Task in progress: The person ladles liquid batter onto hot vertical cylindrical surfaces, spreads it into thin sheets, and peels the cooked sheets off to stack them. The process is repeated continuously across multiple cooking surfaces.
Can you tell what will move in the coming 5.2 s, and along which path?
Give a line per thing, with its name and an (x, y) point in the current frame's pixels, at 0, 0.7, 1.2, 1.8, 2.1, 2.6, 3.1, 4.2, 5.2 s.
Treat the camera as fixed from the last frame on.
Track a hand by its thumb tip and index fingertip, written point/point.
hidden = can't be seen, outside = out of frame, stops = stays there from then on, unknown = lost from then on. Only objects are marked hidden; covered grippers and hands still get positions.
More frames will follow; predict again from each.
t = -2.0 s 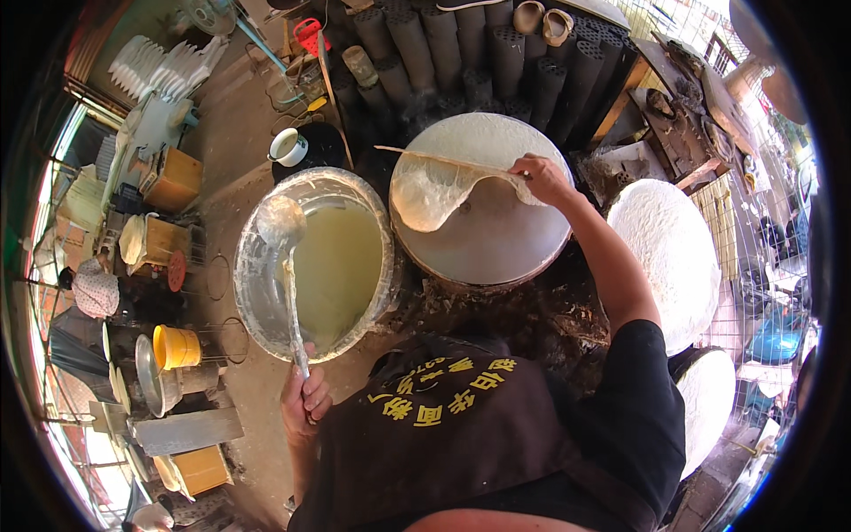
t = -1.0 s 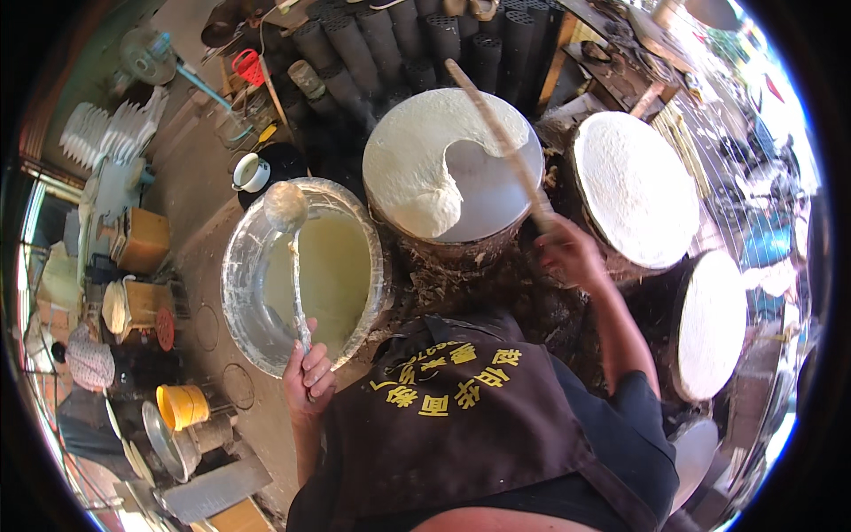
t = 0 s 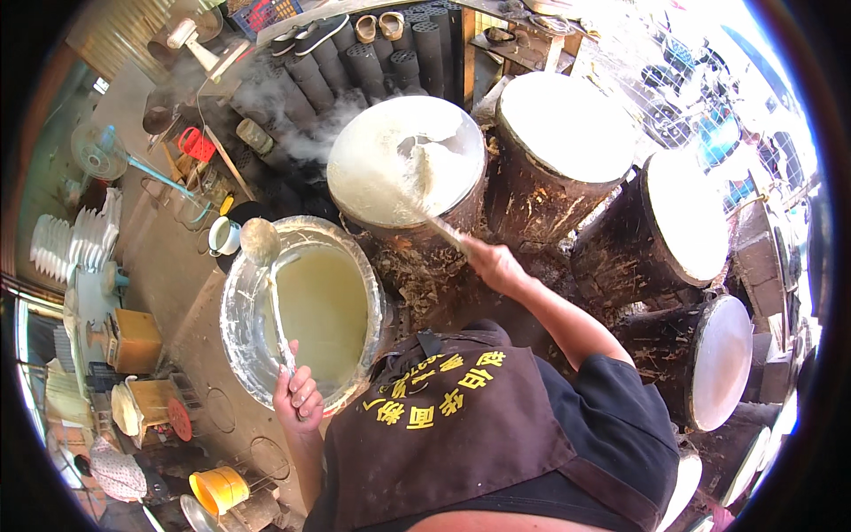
long-handled metal ladle: (274, 295) (291, 273) (315, 243) (348, 234) (356, 237) (378, 172) (362, 151) (688, 289) (749, 375)
flat wooden spreading stick: (428, 217) (446, 149) (471, 145) (426, 155) (437, 144) (454, 175) (461, 154) (671, 343) (697, 424)
left hand: (279, 369)/(294, 345) (297, 359)/(314, 332) (313, 343)/(332, 316) (335, 332)/(356, 307) (342, 321)/(365, 300) (391, 214)/(387, 212) (329, 229)/(358, 208) (645, 292)/(655, 296) (729, 340)/(745, 349)
right hand: (476, 252)/(468, 234) (502, 186)/(488, 170) (492, 194)/(491, 166) (468, 196)/(448, 174) (477, 178)/(460, 162) (481, 241)/(477, 213) (492, 218)/(481, 194) (642, 397)/(657, 377) (645, 435)/(663, 438)

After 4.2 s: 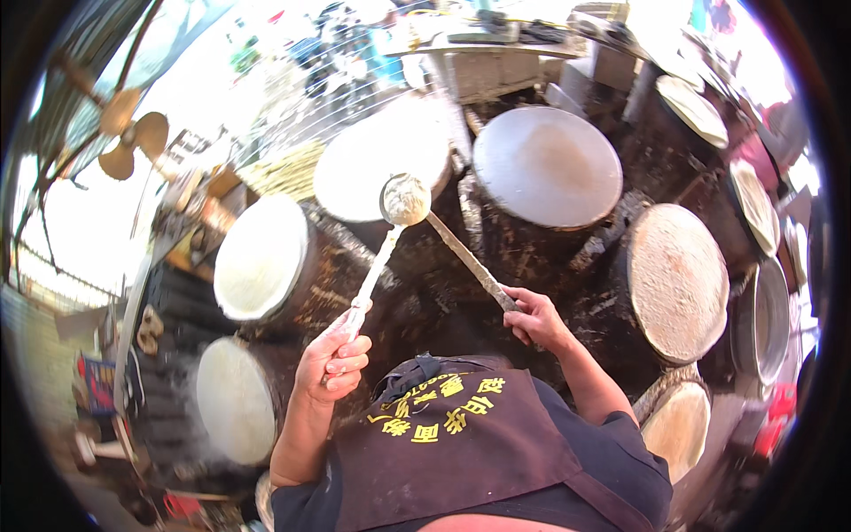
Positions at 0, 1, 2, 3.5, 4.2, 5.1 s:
long-handled metal ladle: (380, 259) (576, 129) (412, 116) (410, 122) (401, 127) (411, 128)
flat wooden spreading stick: (468, 261) (603, 214) (579, 165) (577, 150) (533, 158) (544, 174)
left hand: (346, 330)/(368, 306) (519, 157)/(539, 134) (341, 194)/(374, 185) (357, 222)/(384, 210) (359, 228)/(383, 213) (375, 236)/(399, 223)
right hand: (509, 315)/(500, 285) (581, 291)/(597, 267) (562, 220)/(575, 200) (590, 188)/(588, 167) (579, 196)/(566, 180) (615, 188)/(603, 184)

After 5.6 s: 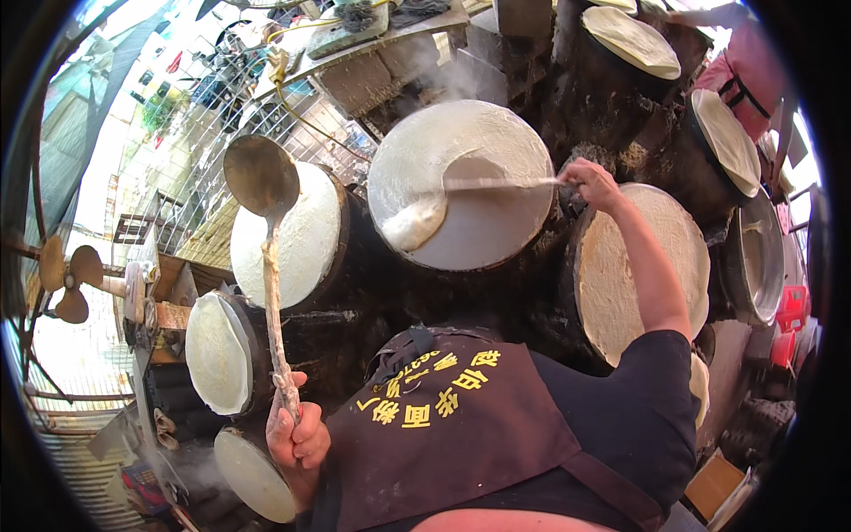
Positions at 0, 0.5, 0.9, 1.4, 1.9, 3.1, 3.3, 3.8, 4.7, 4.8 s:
long-handled metal ladle: (274, 250) (291, 240) (249, 241) (287, 253) (322, 245) (380, 230) (381, 229) (358, 238) (376, 251) (386, 226)
flat wooden spreading stick: (492, 185) (492, 184) (402, 236) (470, 244) (506, 230) (533, 181) (517, 188) (528, 183) (534, 230) (498, 264)
right hand: (583, 187)/(564, 181) (557, 285)/(550, 259) (421, 301)/(426, 276) (466, 306)/(478, 280) (507, 284)/(518, 260) (520, 272)/(534, 245) (519, 241)/(526, 210) (517, 254)/(523, 226) (527, 284)/(534, 254) (505, 297)/(515, 269)

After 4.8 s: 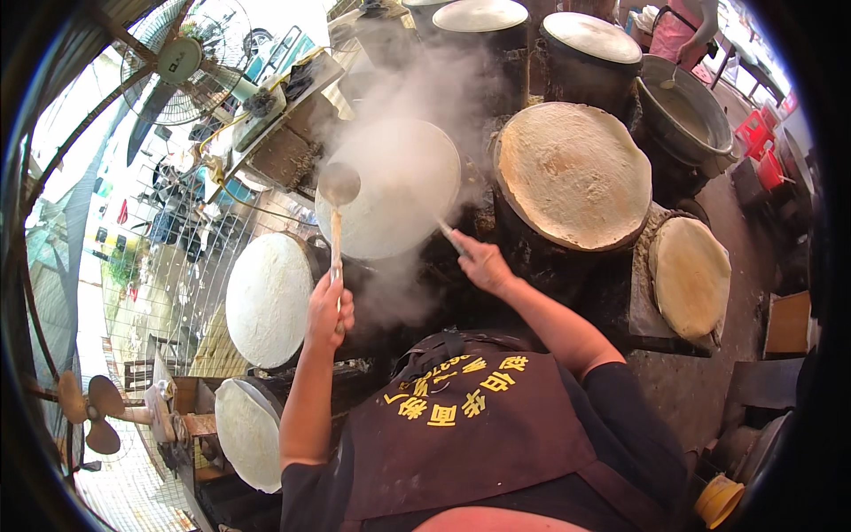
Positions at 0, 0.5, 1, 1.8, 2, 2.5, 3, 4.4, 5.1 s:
long-handled metal ladle: (336, 233) (372, 250) (330, 290) (382, 261) (419, 272) (439, 287) (436, 300) (514, 370) outside
flat wooden spreading stick: (444, 229) (392, 252) (408, 290) (359, 375) (393, 380) (421, 395) (408, 406) (503, 479) outside
round cooked pancake sheet: (573, 174) (573, 174) (573, 174) (573, 174) (573, 174) (571, 172) (593, 156) (693, 275) (693, 275)
left hand: (338, 281)/(342, 271) (408, 270)/(407, 266) (302, 358)/(323, 338) (348, 364)/(366, 344) (379, 364)/(407, 354) (413, 381)/(428, 354) (411, 393)/(415, 364) (522, 460)/(509, 433) outside
right hand: (465, 253)/(460, 225) (422, 305)/(415, 274) (433, 332)/(421, 306) (591, 220)/(605, 199) (631, 176)/(653, 159) (625, 143)/(625, 144) (656, 132)/(651, 128) (637, 300)/(639, 283) (509, 518)/(481, 522)

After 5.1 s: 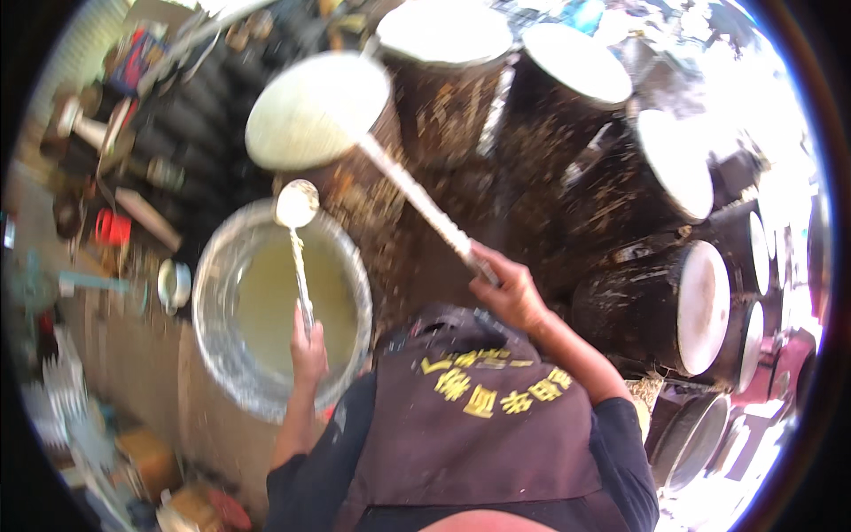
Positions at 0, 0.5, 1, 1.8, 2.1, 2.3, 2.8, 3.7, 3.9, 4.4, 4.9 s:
long-handled metal ladle: (298, 255) (314, 352) (329, 342) (250, 369) (292, 321) (330, 243) (605, 207) (728, 336) (762, 311) (717, 323) (736, 256)
flat wooden spreading stick: (419, 199) (407, 223) (414, 241) (380, 334) (375, 282) (436, 214) (628, 282) (688, 379) (691, 376) (694, 378) (701, 346)
left hand: (318, 325)/(299, 300) (317, 398)/(308, 373) (325, 384)/(324, 368) (305, 454)/(277, 424) (322, 405)/(307, 376) (336, 339)/(322, 302) (549, 254)/(557, 220) (710, 313)/(718, 309) (731, 295)/(742, 293) (699, 302)/(706, 301) (719, 237)/(719, 241)
right hand: (476, 285)/(473, 250) (471, 301)/(466, 276) (478, 316)/(472, 296) (470, 345)/(441, 331) (454, 321)/(436, 299) (505, 292)/(497, 263) (602, 366)/(620, 345) (642, 404)/(660, 400) (641, 399)/(659, 394) (641, 404)/(661, 400) (667, 353)/(681, 355)

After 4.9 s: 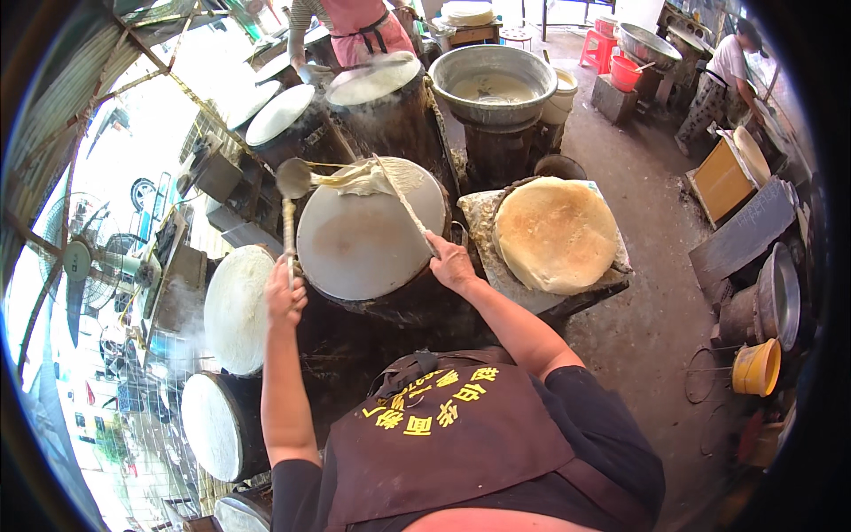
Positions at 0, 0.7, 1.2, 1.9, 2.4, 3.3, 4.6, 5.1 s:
long-handled metal ladle: (289, 219) (243, 269) (217, 270) (240, 283) (221, 287) (221, 296) hidden (228, 290)
flat wooden spreading stick: (407, 206) (386, 189) (362, 200) (381, 169) (352, 193) (346, 231) (392, 244) (333, 286)
left hand: (282, 265)/(287, 254) (232, 363)/(252, 336) (239, 397)/(251, 357) (277, 416)/(288, 379) (287, 430)/(287, 384) (298, 426)/(295, 384) unknown
right hand: (435, 257)/(429, 231) (411, 235)/(403, 215) (402, 234)/(387, 217) (422, 202)/(406, 188) (405, 215)/(384, 204) (412, 210)/(388, 215) (468, 199)/(452, 206) (376, 332)/(368, 309)

